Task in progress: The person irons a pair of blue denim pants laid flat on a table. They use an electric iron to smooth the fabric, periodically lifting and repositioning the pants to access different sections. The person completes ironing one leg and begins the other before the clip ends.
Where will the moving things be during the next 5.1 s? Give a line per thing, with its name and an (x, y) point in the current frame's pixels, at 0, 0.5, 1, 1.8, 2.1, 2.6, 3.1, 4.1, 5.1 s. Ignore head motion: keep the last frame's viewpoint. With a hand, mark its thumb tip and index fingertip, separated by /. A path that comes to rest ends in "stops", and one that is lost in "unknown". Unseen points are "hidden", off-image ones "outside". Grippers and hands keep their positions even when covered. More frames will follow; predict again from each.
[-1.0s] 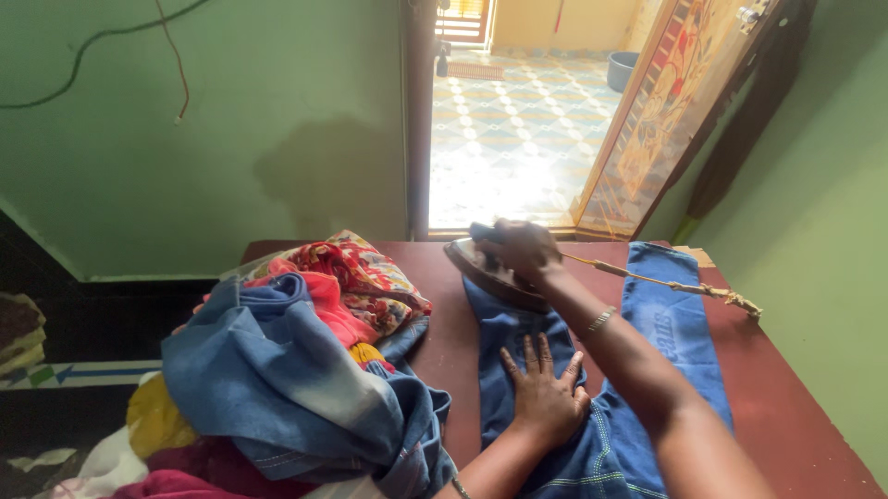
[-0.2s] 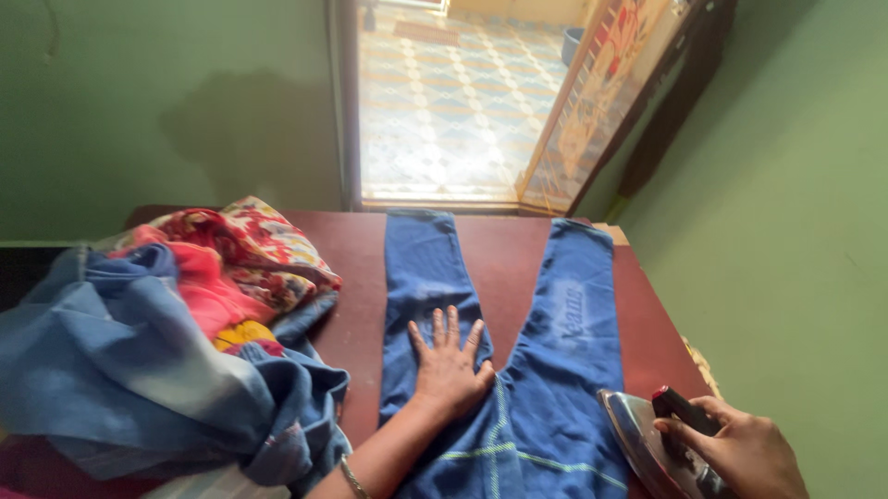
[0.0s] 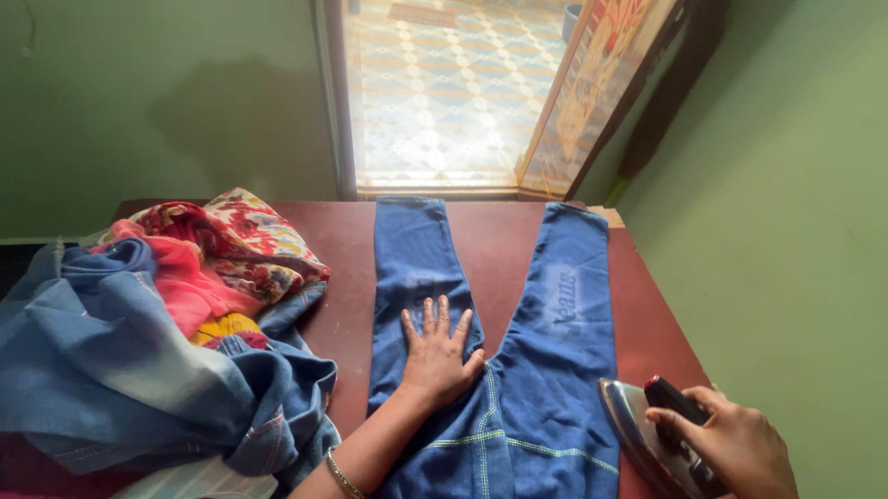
electric iron with black handle: (659, 434) (660, 441) (667, 440) (693, 436) (691, 431) (688, 429) (683, 426) (662, 436) (698, 498)
blue denim pants with green stitching: (495, 377) (495, 377) (482, 381) (615, 294) (720, 207) (736, 181) (581, 231) (572, 229) (572, 229)
faded light blue jeans: (139, 371) (139, 371) (139, 371) (139, 371) (139, 371) (139, 371) (139, 371) hidden (656, 406)
left hand: (482, 354)/(464, 309) outside/(486, 498) outside (712, 188)/(707, 195) (786, 127)/(771, 129) (643, 120)/(631, 127) (513, 201)/(518, 211) unknown
right hand: (655, 412)/(677, 404) (651, 404)/(684, 408) (661, 407)/(690, 407) (687, 407)/(714, 412) (691, 414)/(714, 409) (686, 416)/(707, 402) (685, 421)/(701, 405) (676, 428)/(699, 415) (689, 433)/(714, 421)

